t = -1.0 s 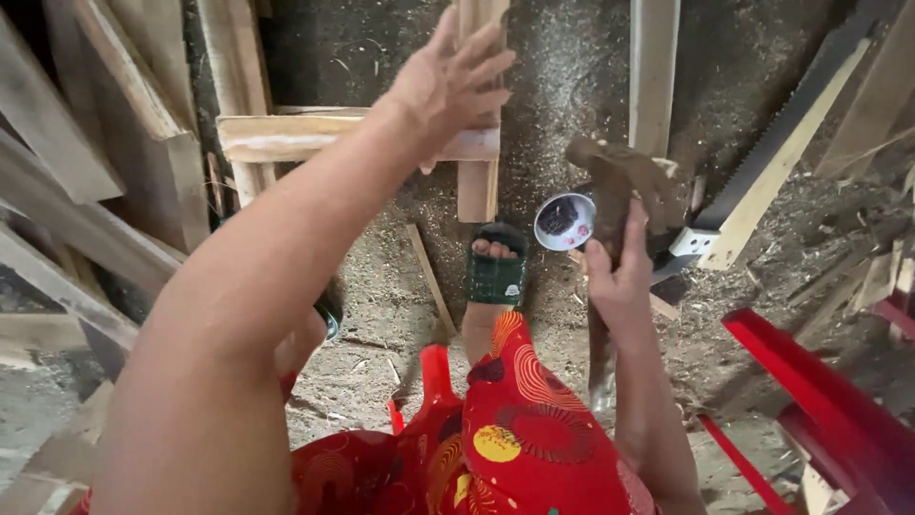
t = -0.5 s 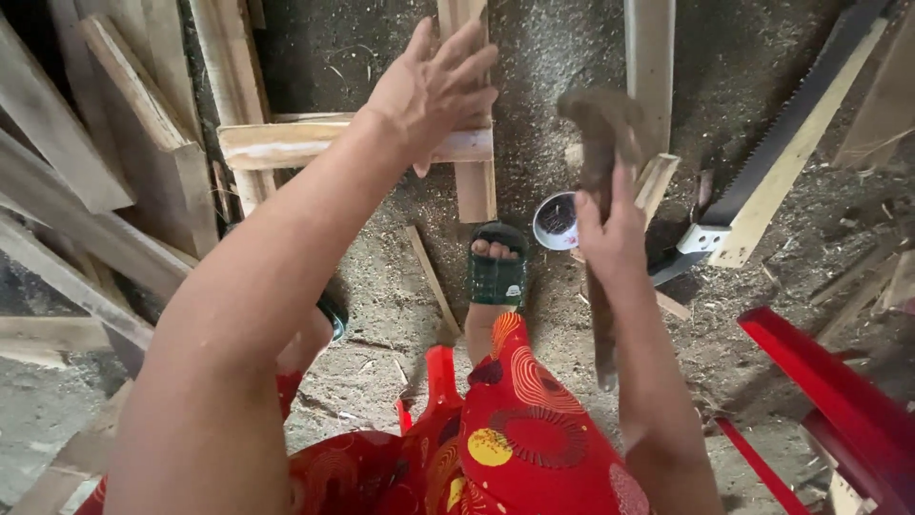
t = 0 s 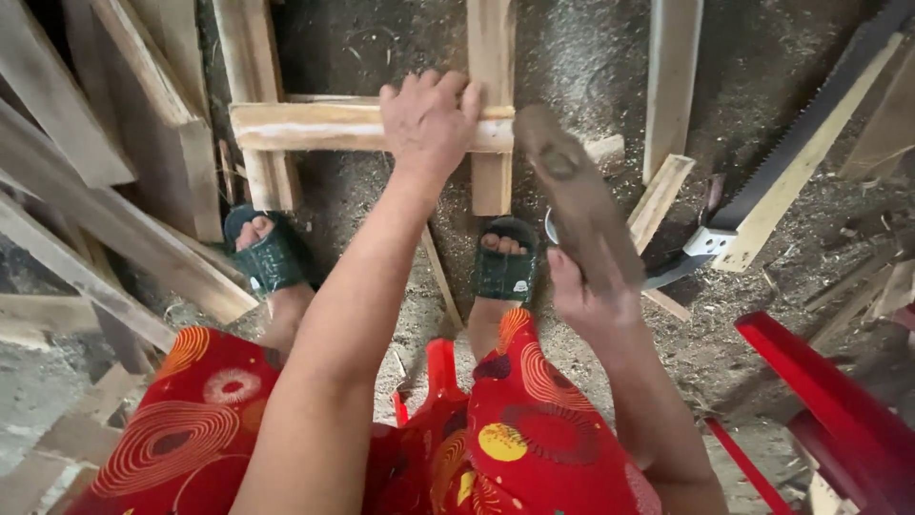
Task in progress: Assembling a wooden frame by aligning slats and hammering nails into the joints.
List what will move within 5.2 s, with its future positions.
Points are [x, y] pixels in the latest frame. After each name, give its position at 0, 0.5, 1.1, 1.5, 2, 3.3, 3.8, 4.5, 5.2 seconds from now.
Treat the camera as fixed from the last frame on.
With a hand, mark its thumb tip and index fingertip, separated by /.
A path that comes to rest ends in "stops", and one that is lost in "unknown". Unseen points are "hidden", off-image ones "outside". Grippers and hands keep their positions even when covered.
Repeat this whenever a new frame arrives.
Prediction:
claw hammer: [586, 222] [617, 221] [545, 171] [660, 202] [623, 235] [598, 232] [592, 214] [621, 214] [593, 227]
wooden frame section with white-streaked cross slat: [369, 127] [372, 124] [368, 122] [369, 123] [379, 123] [410, 137] [377, 135] [365, 167] [383, 164]
left hand: [478, 79]/[464, 86] [481, 78]/[470, 86] [484, 78]/[470, 84] [507, 81]/[461, 115] [497, 78]/[451, 93] [471, 92]/[449, 42] [477, 105]/[452, 110] [507, 132]/[459, 112] [471, 148]/[468, 139]
right hand: [549, 254]/[568, 216] [558, 228]/[554, 176] [526, 207]/[544, 149] [622, 230]/[690, 181] [601, 252]/[625, 219] [576, 251]/[597, 209] [556, 245]/[578, 209] [586, 242]/[640, 197] [559, 260]/[598, 223]

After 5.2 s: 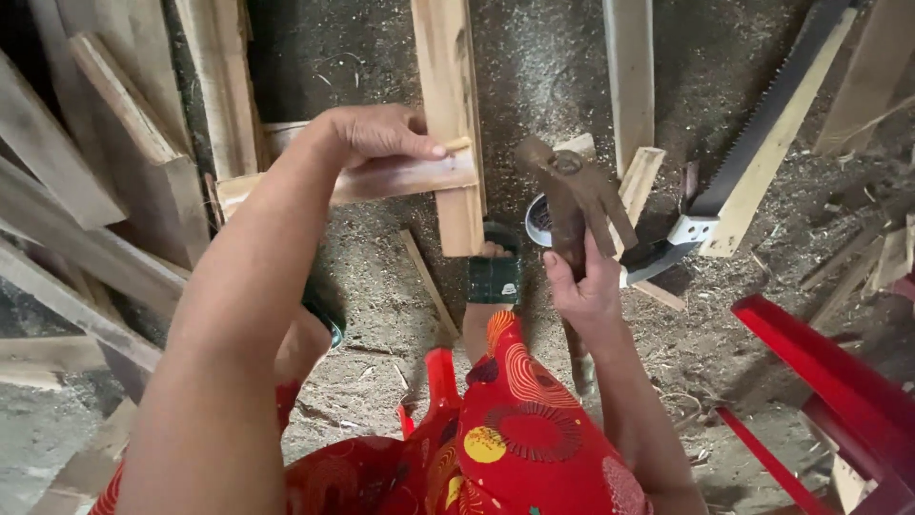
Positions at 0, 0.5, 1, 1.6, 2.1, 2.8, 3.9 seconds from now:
claw hammer: [568, 222] [562, 219] [541, 223] [493, 166] [466, 178] [490, 170] hidden
wooden frame section with white-streaked cross slat: [357, 179] [364, 162] [338, 158] [338, 165] [336, 156] [337, 158] [351, 148]
left hand: [440, 156]/[440, 148] [452, 138]/[415, 143] [429, 160]/[411, 111] [418, 152]/[410, 120] [424, 153]/[413, 124] [423, 164]/[410, 127] [231, 229]/[198, 204]
right hand: [538, 257]/[572, 218] [545, 244]/[555, 215] [505, 248]/[511, 214] [491, 205]/[501, 178] [458, 216]/[439, 138] [476, 222]/[474, 150] [525, 213]/[527, 166]

